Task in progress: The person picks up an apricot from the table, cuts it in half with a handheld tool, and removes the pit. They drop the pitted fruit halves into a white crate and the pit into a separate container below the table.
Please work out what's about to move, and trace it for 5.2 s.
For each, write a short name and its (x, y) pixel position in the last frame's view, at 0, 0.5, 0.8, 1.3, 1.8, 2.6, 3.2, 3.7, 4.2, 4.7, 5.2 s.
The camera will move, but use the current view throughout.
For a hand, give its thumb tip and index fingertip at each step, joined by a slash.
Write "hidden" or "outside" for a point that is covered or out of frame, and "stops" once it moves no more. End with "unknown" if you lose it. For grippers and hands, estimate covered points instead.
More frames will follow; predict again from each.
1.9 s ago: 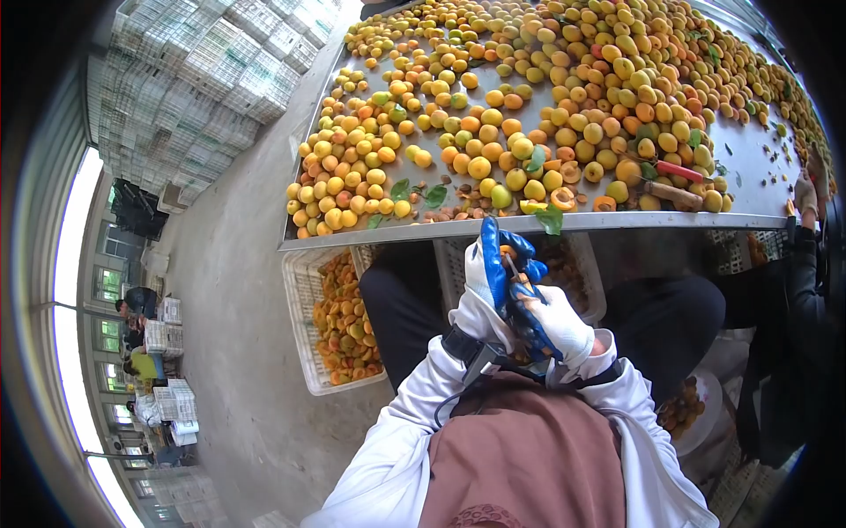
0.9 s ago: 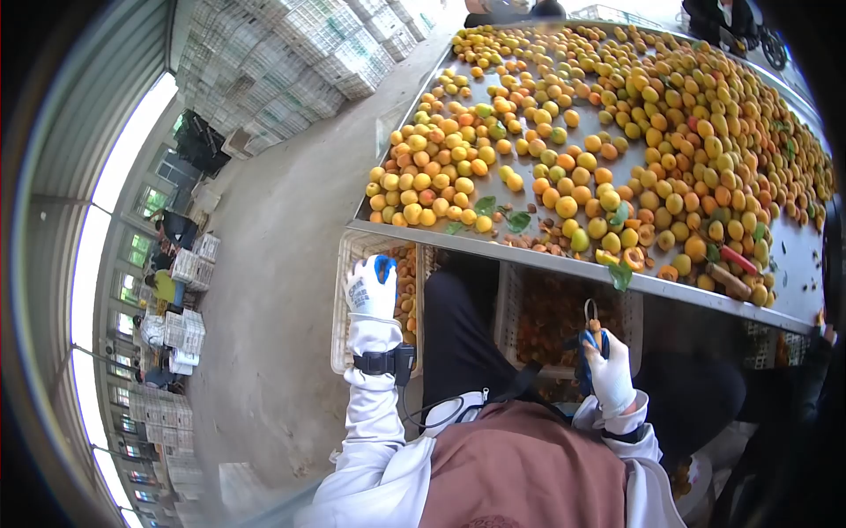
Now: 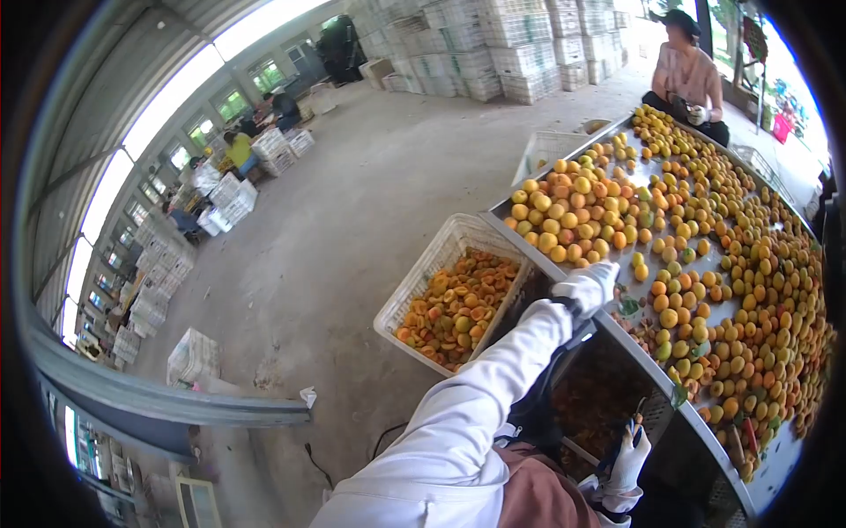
wooden-handled loop pitting tool: (637, 418) (641, 409) (648, 393) (665, 393) (650, 372) (660, 375) (643, 376) (642, 382) (642, 387) (642, 390) (634, 398)
yellow-orange apricot half: hidden (651, 323) (654, 346) (652, 332) (645, 343) (642, 343) (640, 343) (651, 361) (649, 362) (652, 365) (648, 374)
left hand: (610, 285)/(613, 276) (642, 313)/(658, 307) (656, 336)/(666, 336) (648, 333)/(660, 322) (647, 322)/(663, 328) (651, 342)/(664, 332) (641, 321)/(657, 328) (657, 332)/(664, 355) (657, 331)/(659, 361) (657, 336)/(663, 364) (660, 338)/(657, 371)
right hand: (626, 429)/(620, 430) (628, 420)/(627, 417) (634, 405)/(634, 405) (655, 397)/(644, 402) (639, 383)/(633, 384) (646, 369)/(657, 363) (632, 386)/(629, 385) (632, 389)/(625, 392) (637, 390)/(621, 404) (634, 392)/(620, 397) (631, 395)/(624, 383)

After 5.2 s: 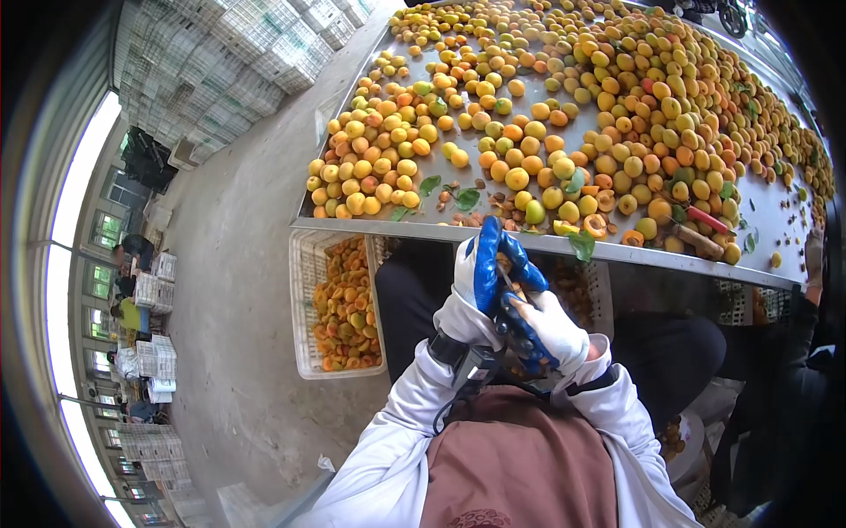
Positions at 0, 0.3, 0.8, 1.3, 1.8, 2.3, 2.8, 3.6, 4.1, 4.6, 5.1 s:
wooden-handled loop pitting tool: (516, 293) (513, 312) (552, 290) (592, 272) (591, 277) (555, 286) (553, 284) (540, 292) (541, 289) (536, 298) (545, 286)
yellow-orange apricot half: (504, 264) (499, 285) hidden hidden hidden hidden hidden hidden hidden hidden hidden
yellow-green apricot: (534, 211) (534, 211) (534, 211) (534, 211) (533, 207) (522, 233) (531, 256) (531, 263) (532, 264) (519, 269) (528, 263)
left hand: (487, 219)/(514, 252) (496, 229)/(510, 270) (441, 214)/(460, 223) (481, 231)/(481, 200) (535, 208)/(536, 187) (503, 211)/(542, 222) (517, 230)/(547, 246) (525, 233)/(542, 260) (519, 238)/(543, 260) (517, 238)/(533, 266) (519, 239)/(548, 254)
right hand: (506, 295)/(494, 285) (510, 312)/(500, 278) (555, 303)/(545, 325) (584, 285)/(570, 288) (581, 294)/(571, 285) (544, 305)/(540, 302) (539, 300)/(536, 301) (527, 306)/(519, 318) (528, 299)/(515, 312) (524, 304)/(519, 327) (535, 295)/(528, 312)

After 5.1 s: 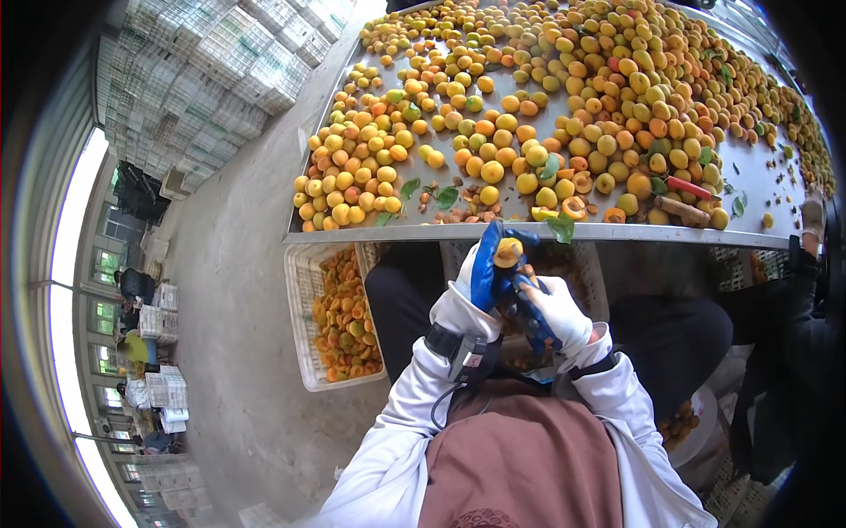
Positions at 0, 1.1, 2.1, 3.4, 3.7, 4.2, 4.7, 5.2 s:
wooden-handled loop pitting tool: (526, 272) (551, 255) (519, 279) (507, 289) (508, 298) (521, 293) (536, 281) (555, 277)
yellow-green apricot: (508, 251) hidden (506, 258) (498, 265) (505, 267) (445, 249) (364, 256) hidden
left hand: (493, 228)/(525, 240) (547, 261)/(545, 231) (484, 229)/(520, 250) (473, 223)/(513, 250) (487, 219)/(514, 259) (405, 227)/(445, 229) (376, 255)/(368, 240) (560, 212)/(538, 202)
right hand: (517, 281)/(513, 300) (544, 265)/(535, 276) (511, 293)/(507, 301) (496, 300)/(491, 306) (503, 302)/(489, 307) (513, 308)/(512, 317) (527, 298)/(537, 294) (545, 292)/(553, 286)

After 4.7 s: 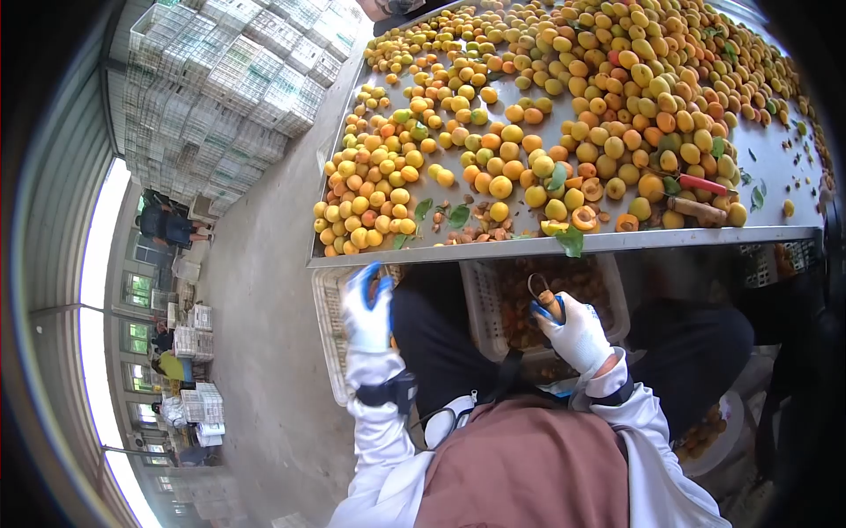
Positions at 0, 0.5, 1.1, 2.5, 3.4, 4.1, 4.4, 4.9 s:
wooden-handled loop pitting tool: (546, 298) (566, 292) (559, 290) (543, 301) (529, 297) (523, 306) (521, 313) (518, 311)
yellow apricot half: (553, 227) (534, 231) (508, 236) hidden (505, 278) (502, 290) stops
left hand: (388, 281)/(379, 267) (569, 224)/(547, 215) (495, 225)/(509, 217) (520, 252)/(530, 253) (484, 249)/(518, 256) (484, 252)/(519, 277) (494, 251)/(520, 289) (480, 251)/(513, 280)
right hand: (537, 315)/(548, 310) (556, 308)/(565, 302) (544, 306)/(548, 303) (530, 310)/(527, 308) (516, 314)/(524, 306) (510, 326)/(519, 324) (509, 329)/(517, 338) (504, 326)/(505, 337)

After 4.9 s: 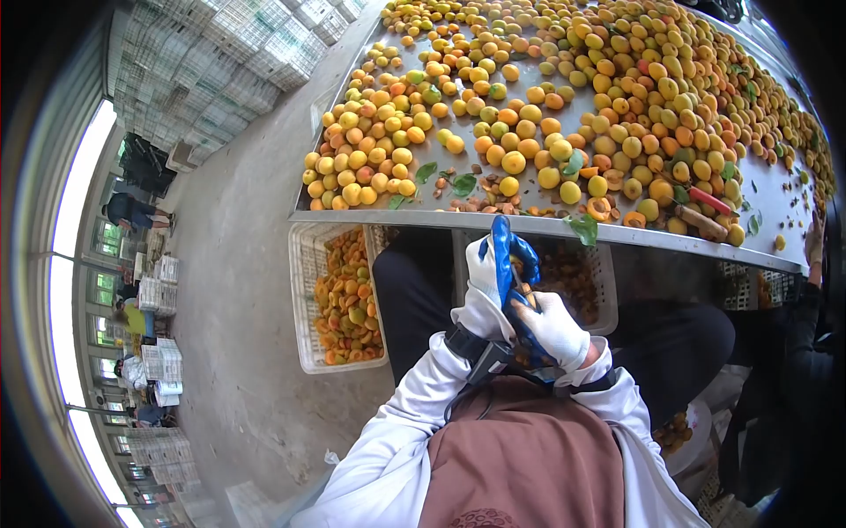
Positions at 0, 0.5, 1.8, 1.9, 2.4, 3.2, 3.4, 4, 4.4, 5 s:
wooden-handled loop pitting tool: (525, 289) (530, 298) (534, 301) (533, 302) (550, 298) (543, 307) (547, 304) (543, 284) stops
orange apricot half with pit: (599, 209) (599, 209) (599, 209) (599, 209) (599, 209) (594, 187) (592, 179) (524, 253) (538, 263) (537, 259)
left hand: (499, 220)/(527, 256) (510, 228)/(531, 263) (518, 221)/(542, 249) (514, 221)/(536, 248) (332, 240)/(347, 245) (601, 209)/(612, 205) (592, 190)/(593, 169) (513, 234)/(534, 234) (528, 242)/(552, 250) (522, 239)/(558, 244)
right hand: (510, 302)/(507, 315) (514, 308)/(509, 322) (524, 313)/(510, 304) (522, 318)/(514, 315) (540, 314)/(554, 313) (538, 321)/(552, 320) (542, 320)/(556, 317) (529, 301)/(537, 301) (527, 301)/(536, 301) (541, 304)/(529, 304)

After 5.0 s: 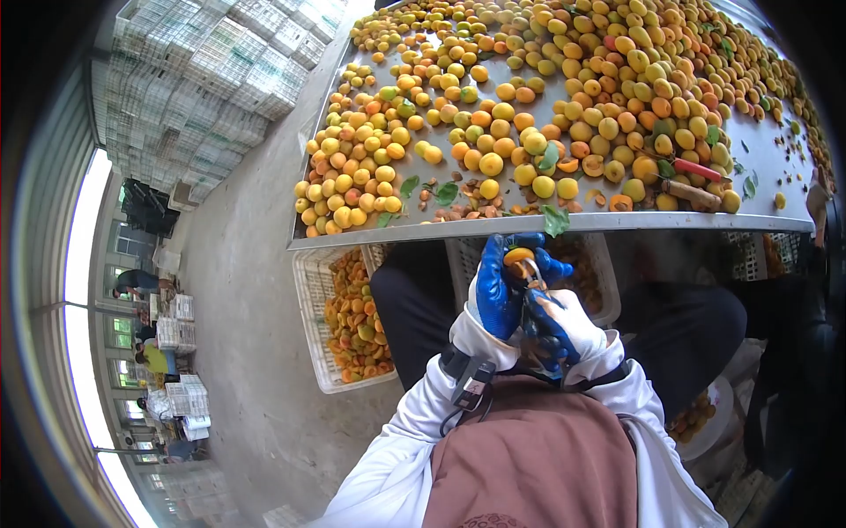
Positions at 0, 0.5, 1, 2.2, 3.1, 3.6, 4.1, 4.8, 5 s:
wooden-handled loop pitting tool: (534, 282) (526, 299) (548, 275) (537, 319) (548, 284) (535, 281) (530, 293) (528, 298) (530, 304)
deep orange apricot half: (620, 203) (620, 203) (620, 203) (620, 203) (509, 235) (511, 259) (520, 271) (517, 277) (518, 280)
left hand: (499, 242)/(536, 242) (498, 241)/(531, 236) (507, 248)/(545, 240) (613, 203)/(631, 186) (492, 214)/(517, 212) (490, 227)/(524, 236) (508, 236)/(531, 256) (500, 239)/(528, 265) (509, 239)/(525, 271)
right hand: (529, 303)/(518, 305) (521, 319)/(529, 309) (528, 289)/(542, 268) (534, 336)/(549, 325) (540, 303)/(544, 298) (526, 301)/(535, 302) (527, 309)/(534, 309) (523, 314)/(529, 309) (520, 316)/(510, 299)

